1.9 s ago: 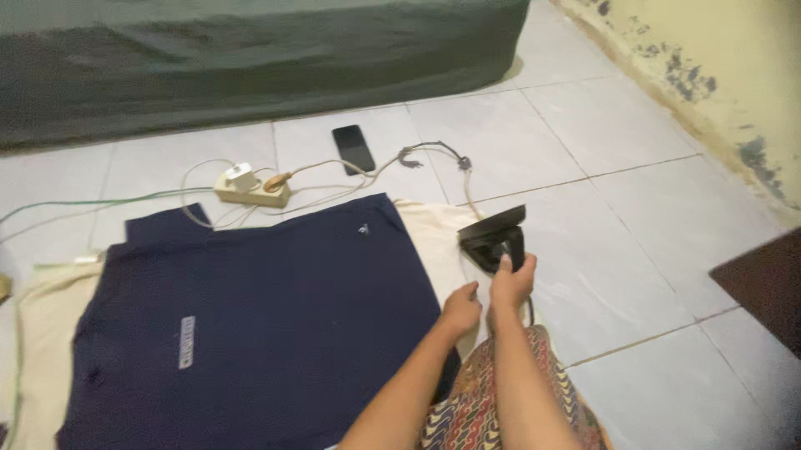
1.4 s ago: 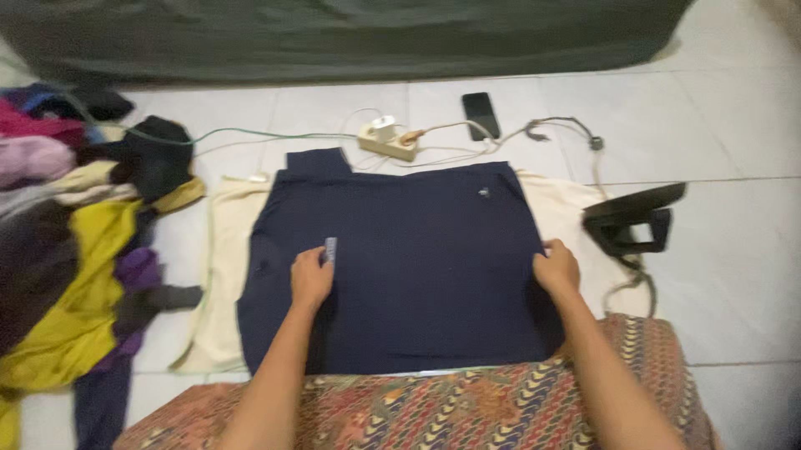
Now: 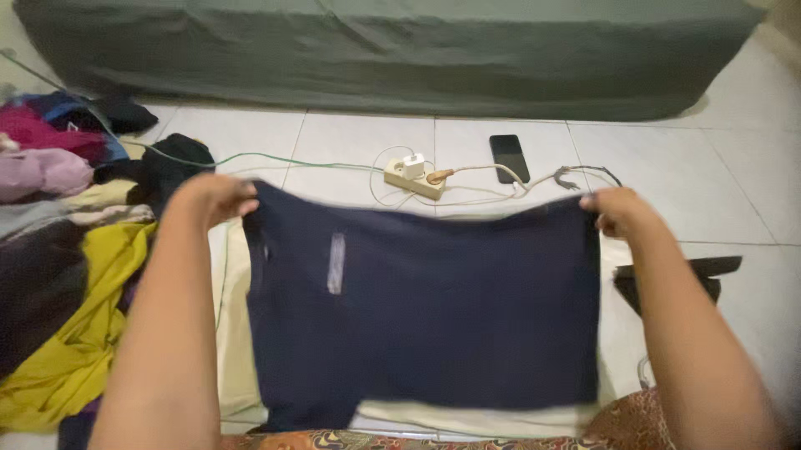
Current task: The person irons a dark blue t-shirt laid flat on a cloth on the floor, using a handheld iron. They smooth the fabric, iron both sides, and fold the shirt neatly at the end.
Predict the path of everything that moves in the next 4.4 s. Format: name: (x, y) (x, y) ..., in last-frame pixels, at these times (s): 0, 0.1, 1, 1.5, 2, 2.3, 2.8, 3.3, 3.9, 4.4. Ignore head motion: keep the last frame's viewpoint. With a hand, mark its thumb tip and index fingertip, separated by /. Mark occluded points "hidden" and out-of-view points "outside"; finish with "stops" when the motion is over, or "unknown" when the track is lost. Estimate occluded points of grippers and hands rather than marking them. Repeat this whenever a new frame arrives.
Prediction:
dark blue t-shirt: (423, 306) (420, 248) (421, 290) (415, 308) (424, 327) (432, 296) (417, 291) (399, 302) (413, 307) (423, 317)
left hand: (259, 187)/(256, 189) (226, 132)/(231, 122) (276, 351)/(271, 347) (261, 310)/(240, 315) (334, 240)/(323, 241) (328, 212)/(316, 189) (324, 272)/(330, 261) (305, 391)/(322, 381) (317, 338)/(318, 342) (316, 251)/(310, 242)
right hand: (582, 200)/(589, 208) (614, 154)/(613, 159) (587, 346)/(591, 354) (579, 292)/(578, 290) (526, 246)/(522, 242) (534, 212)/(531, 206) (530, 321)/(525, 319) (544, 346)/(526, 328) (542, 374)/(548, 375) (520, 237)/(517, 234)

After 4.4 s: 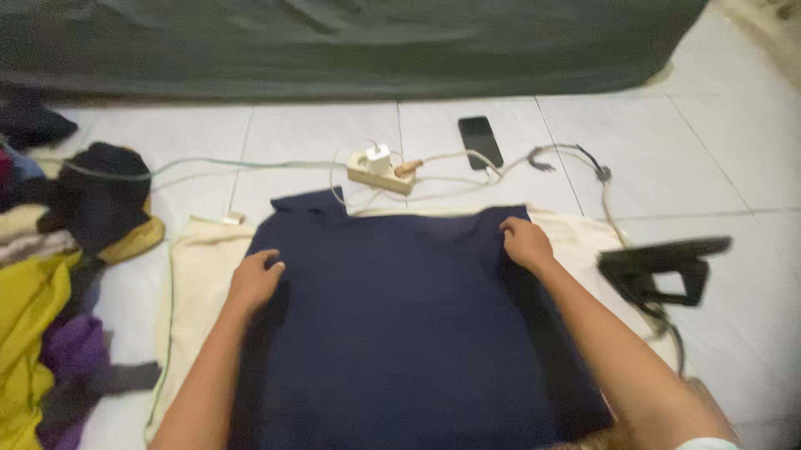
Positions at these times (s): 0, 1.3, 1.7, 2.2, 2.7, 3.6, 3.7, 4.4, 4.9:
dark blue t-shirt: (407, 328) (391, 332) stops
black corded clothes iron: (658, 269) (658, 269) (682, 269) (429, 372) (324, 379) (345, 376) (344, 393) (404, 430) (532, 329)
left hand: (279, 265)/(272, 254) (311, 315)/(290, 279) (376, 383)/(372, 338) (231, 387)/(207, 373) (244, 405)/(240, 415) (239, 381)/(233, 375) (238, 375)/(234, 374) (318, 410)/(309, 374) (394, 337)/(382, 301)
right hand: (507, 231)/(503, 227) (605, 288)/(610, 291) (694, 253)/(716, 256) (411, 358)/(432, 333) (297, 381)/(319, 353) (324, 370)/(345, 343) (328, 395)/(348, 367) (385, 440)/(411, 408) (509, 310)/(537, 297)

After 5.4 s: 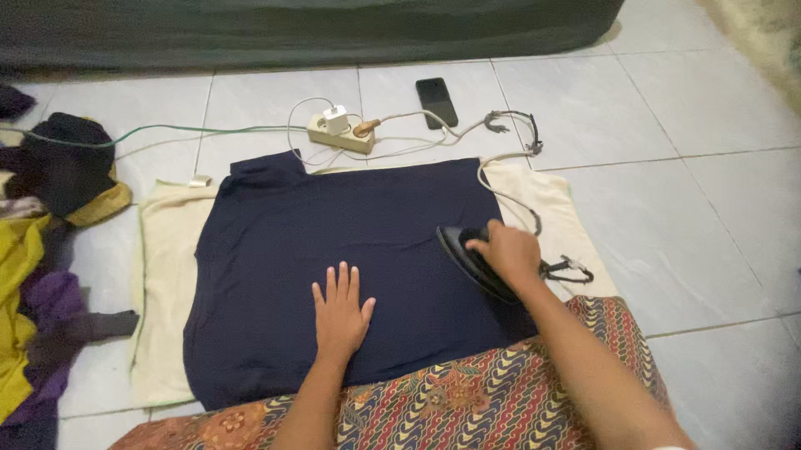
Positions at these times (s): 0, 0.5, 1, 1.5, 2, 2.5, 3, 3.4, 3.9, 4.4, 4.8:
black corded clothes iron: (486, 261) (447, 240) (465, 243) (455, 195) (437, 226) (459, 199) (389, 203) (461, 216) (374, 253) (256, 214) (376, 215)
left hand: (372, 298)/(352, 268) (373, 302)/(339, 272) (364, 301)/(334, 270) (354, 262)/(343, 245) (395, 186)/(389, 182) (379, 201)/(371, 188) (329, 181)/(330, 182) (249, 221)/(245, 206) (227, 254)/(209, 261) (227, 256)/(213, 255) (220, 255)/(217, 233)
right hand: (464, 251)/(493, 245) (428, 232)/(453, 219) (450, 244)/(468, 228) (432, 189)/(456, 180) (418, 232)/(443, 214) (437, 186)/(464, 183) (366, 192)/(392, 184) (436, 204)/(471, 202) (356, 266)/(376, 240) (230, 220)/(252, 198) (352, 200)/(382, 197)

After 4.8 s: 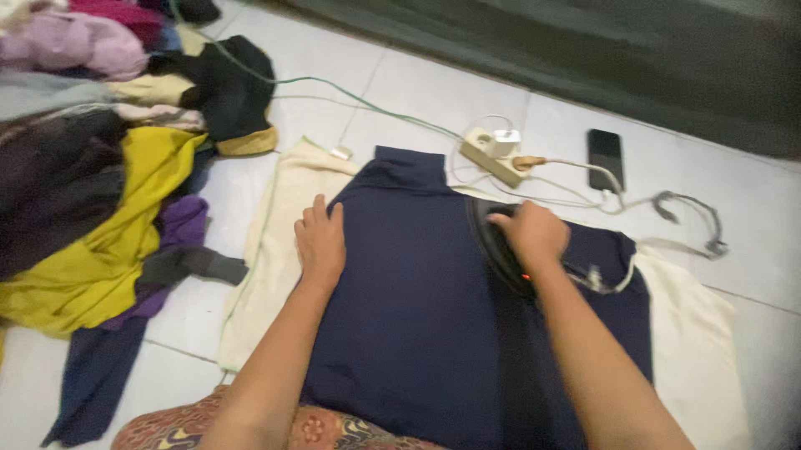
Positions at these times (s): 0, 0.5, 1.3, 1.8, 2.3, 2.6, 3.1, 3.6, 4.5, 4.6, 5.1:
black corded clothes iron: (509, 245) (591, 302) (617, 426) (436, 335) (383, 316) (385, 393) (684, 366) (620, 270) (619, 244) (616, 274) (639, 402)
left hand: (334, 230)/(338, 208) (456, 269)/(444, 232) (397, 355)/(408, 323) (314, 297)/(291, 281) (288, 272)/(286, 267) (317, 297)/(321, 285) (449, 296)/(438, 256) (442, 307)/(431, 265) (572, 378)/(571, 337) (579, 392)/(582, 379) (581, 446)/(571, 431)
right hand: (489, 220)/(521, 228) (561, 293)/(596, 285) (556, 406)/(588, 384) (408, 319)/(440, 293) (357, 304)/(389, 286) (348, 395)/(380, 371) (634, 310)/(666, 328) (579, 239)/(613, 246) (571, 218)/(599, 220) (561, 259)/(584, 247) (586, 381)/(606, 360)

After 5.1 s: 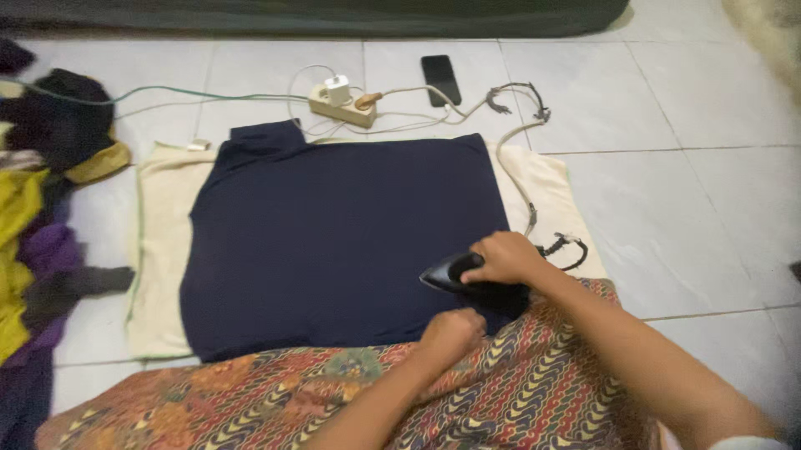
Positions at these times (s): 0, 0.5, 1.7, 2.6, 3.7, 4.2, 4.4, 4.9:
dark blue t-shirt: (350, 240) (350, 240) (350, 240) (387, 237) (390, 222) (376, 222) (366, 218) (377, 212)
black corded clothes iron: (479, 278) (467, 314) (582, 187) (584, 198) stops
left hand: (482, 342)/(473, 333) (323, 337)/(311, 314) (525, 275)/(532, 243) (281, 331)/(287, 320) (262, 233)/(241, 234) (242, 221)/(232, 217) (221, 254)/(203, 266) (215, 282)/(214, 281)
right hand: (464, 284)/(482, 264) (445, 319)/(466, 293) (597, 199)/(602, 202) (528, 306)/(526, 283) (520, 222)/(529, 233) (511, 223)/(523, 223) (521, 236)/(525, 240) (538, 249)/(541, 235)

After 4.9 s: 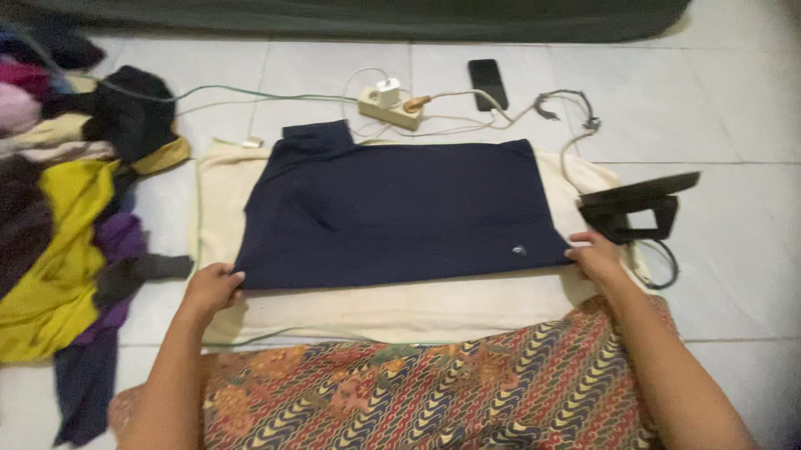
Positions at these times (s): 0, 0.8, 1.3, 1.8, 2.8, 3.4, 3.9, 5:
dark blue t-shirt: (400, 212) (417, 233) (404, 238) (388, 231) (388, 225) (380, 225) stops
black corded clothes iron: (633, 209) (633, 209) (633, 209) (633, 209) (633, 209) (633, 209) (633, 209) (525, 267)
left hand: (244, 277)/(243, 276) (284, 252)/(283, 248) (296, 259)/(300, 239) (294, 219)/(294, 204) (423, 264)/(421, 228) (465, 278)/(458, 237) (515, 283)/(513, 246) (397, 265)/(385, 235)
right hand: (565, 253)/(568, 239) (425, 211)/(421, 206) (325, 244)/(315, 230) (353, 210)/(344, 193) (542, 238)/(549, 244) (531, 230)/(538, 228) (585, 220)/(603, 227) (501, 279)/(529, 259)

